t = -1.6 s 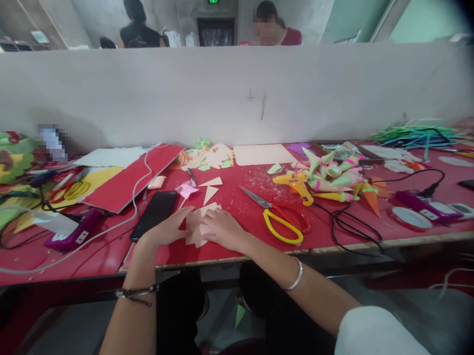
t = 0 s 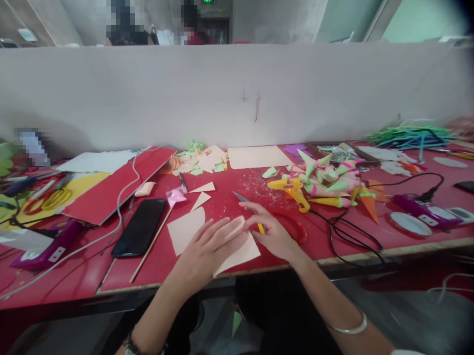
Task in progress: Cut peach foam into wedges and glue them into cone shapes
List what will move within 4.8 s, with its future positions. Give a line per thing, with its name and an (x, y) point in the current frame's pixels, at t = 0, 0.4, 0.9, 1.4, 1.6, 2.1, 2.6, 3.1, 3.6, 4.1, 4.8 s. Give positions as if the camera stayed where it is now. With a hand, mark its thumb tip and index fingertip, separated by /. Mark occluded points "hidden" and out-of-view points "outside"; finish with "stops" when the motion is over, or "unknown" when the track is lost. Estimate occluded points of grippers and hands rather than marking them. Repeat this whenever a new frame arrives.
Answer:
peach foam wedge: (236, 247) (233, 243) (233, 239) (234, 239) (233, 240) (231, 231) (229, 241) (229, 241) (225, 247) stops
left hand: (227, 254)/(248, 234) (225, 259)/(241, 249) (230, 255)/(232, 256) (230, 253)/(231, 254) (228, 255)/(237, 251) (221, 226)/(217, 211) (226, 264)/(230, 234) (223, 259)/(230, 254) (213, 266)/(217, 238) (216, 248)/(213, 255) (209, 230)/(210, 237)
right hand: (248, 230)/(244, 231) (252, 258)/(246, 254) (253, 255)/(252, 258) (257, 252)/(256, 256) (255, 257)/(250, 254) (257, 235)/(254, 223) (249, 250)/(244, 254) (248, 254)/(244, 255) (250, 255)/(245, 255) (244, 258)/(245, 254) (255, 247)/(245, 239)

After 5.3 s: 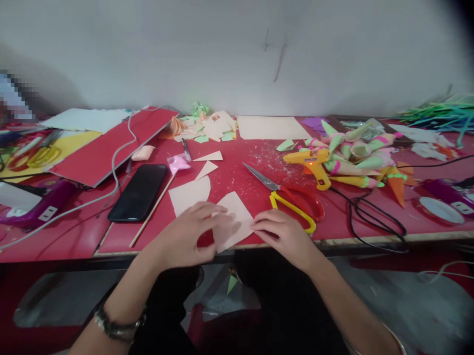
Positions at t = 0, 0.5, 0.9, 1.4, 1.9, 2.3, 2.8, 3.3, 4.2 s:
peach foam wedge: (233, 221) (235, 213) stops
left hand: (217, 241)/(233, 217) (231, 224)/(230, 228) (231, 221)/(224, 222) (231, 221)/(224, 222) (231, 220)/(220, 224) (231, 220)/(215, 226) (231, 220)/(214, 227) (228, 218)/(217, 229) (232, 228)/(247, 216)
right hand: (257, 230)/(250, 231) (258, 227)/(255, 230) (264, 223)/(262, 227) (257, 225)/(258, 231) (257, 225)/(259, 230) (259, 224)/(261, 229) (256, 222)/(254, 226) stops

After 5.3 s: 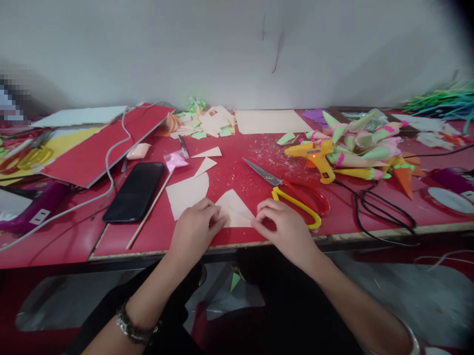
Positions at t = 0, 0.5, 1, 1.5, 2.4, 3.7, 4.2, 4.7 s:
peach foam wedge: (233, 211) (233, 210) (231, 212) (230, 213) (240, 210) (237, 220) stops
left hand: (224, 216)/(212, 228) (215, 230)/(244, 226) (186, 236)/(214, 231) (189, 232)/(213, 229) (248, 251)/(241, 213) (222, 231)/(209, 238) (220, 235)/(233, 229) (218, 234)/(235, 225)
right hand: (254, 221)/(259, 228) (253, 220)/(259, 227) (254, 221)/(251, 220) (281, 237)/(255, 229) (251, 247)/(234, 218) (237, 219)/(245, 222) (243, 217)/(243, 203) (249, 258)/(239, 228)

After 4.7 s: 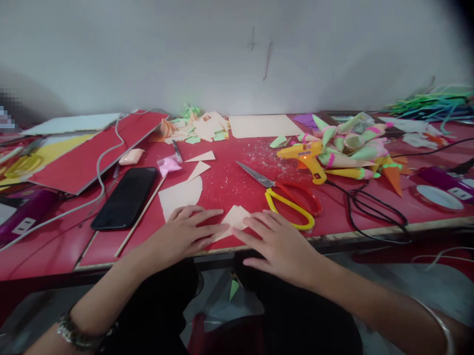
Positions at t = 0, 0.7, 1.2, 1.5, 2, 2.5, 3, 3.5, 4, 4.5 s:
peach foam wedge: (233, 221) (232, 222) (233, 222) (232, 222) (246, 228) (232, 200) (252, 215) (257, 199) stops
scissors with yellow and red handles: (278, 194) (281, 193) (258, 183) (236, 161) (239, 156) stops
yellow hot glue gun: (305, 155) (305, 155) (305, 155) (305, 155) (305, 155) (303, 154) (299, 157) (312, 158) (294, 192) (295, 194)
left hand: (211, 238)/(229, 228) (208, 244)/(226, 226) (207, 247)/(226, 215) (208, 246)/(227, 221) (237, 241)/(240, 217) (232, 211)/(235, 198) (241, 252)/(255, 233) (261, 246)/(264, 213) (260, 242)/(265, 213) (258, 242)/(264, 213)
right hand: (243, 262)/(233, 231) (276, 223)/(269, 209) (262, 192)/(259, 183) (238, 168)/(237, 163) (244, 227)/(236, 224) (321, 170)/(323, 164) (311, 167)/(308, 157) (312, 177)/(324, 162) (312, 200)/(312, 189) (317, 200)/(312, 192)

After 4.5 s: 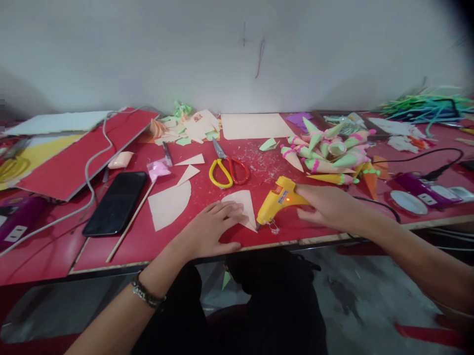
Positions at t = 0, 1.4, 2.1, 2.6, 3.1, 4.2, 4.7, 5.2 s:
yellow hot glue gun: (280, 199) (278, 187) (276, 177) (280, 170) (279, 177) (278, 175) (281, 181) (282, 170)
right hand: (296, 208)/(293, 200) (295, 196)/(290, 190) (293, 188)/(291, 184) (284, 187)/(288, 174) (287, 192)/(292, 183) (293, 187)/(291, 181) (294, 191)/(292, 186) (292, 183)/(292, 179)

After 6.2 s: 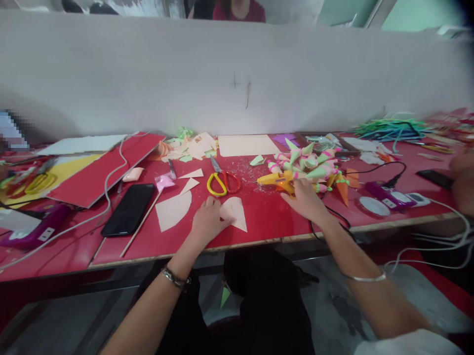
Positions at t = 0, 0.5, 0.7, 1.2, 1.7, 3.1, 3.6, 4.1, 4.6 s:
peach foam wedge: (234, 212) (227, 185) (221, 188) (225, 193) (221, 194) (207, 209) (204, 214) (197, 226) (198, 229)
left hand: (233, 217)/(223, 210) (215, 184)/(213, 192) (214, 183)/(212, 191) (214, 188)/(226, 191) (202, 199)/(204, 205) (203, 221)/(206, 236) (198, 220)/(206, 238) (194, 215)/(188, 232) (197, 218)/(193, 232)
right hand: (284, 193)/(289, 183) (245, 186)/(241, 186) (228, 183)/(224, 184) (224, 191)/(223, 191) (218, 195)/(219, 196) (203, 205)/(210, 218) (209, 208)/(204, 193) (205, 217)/(195, 208) (203, 220)/(196, 215)

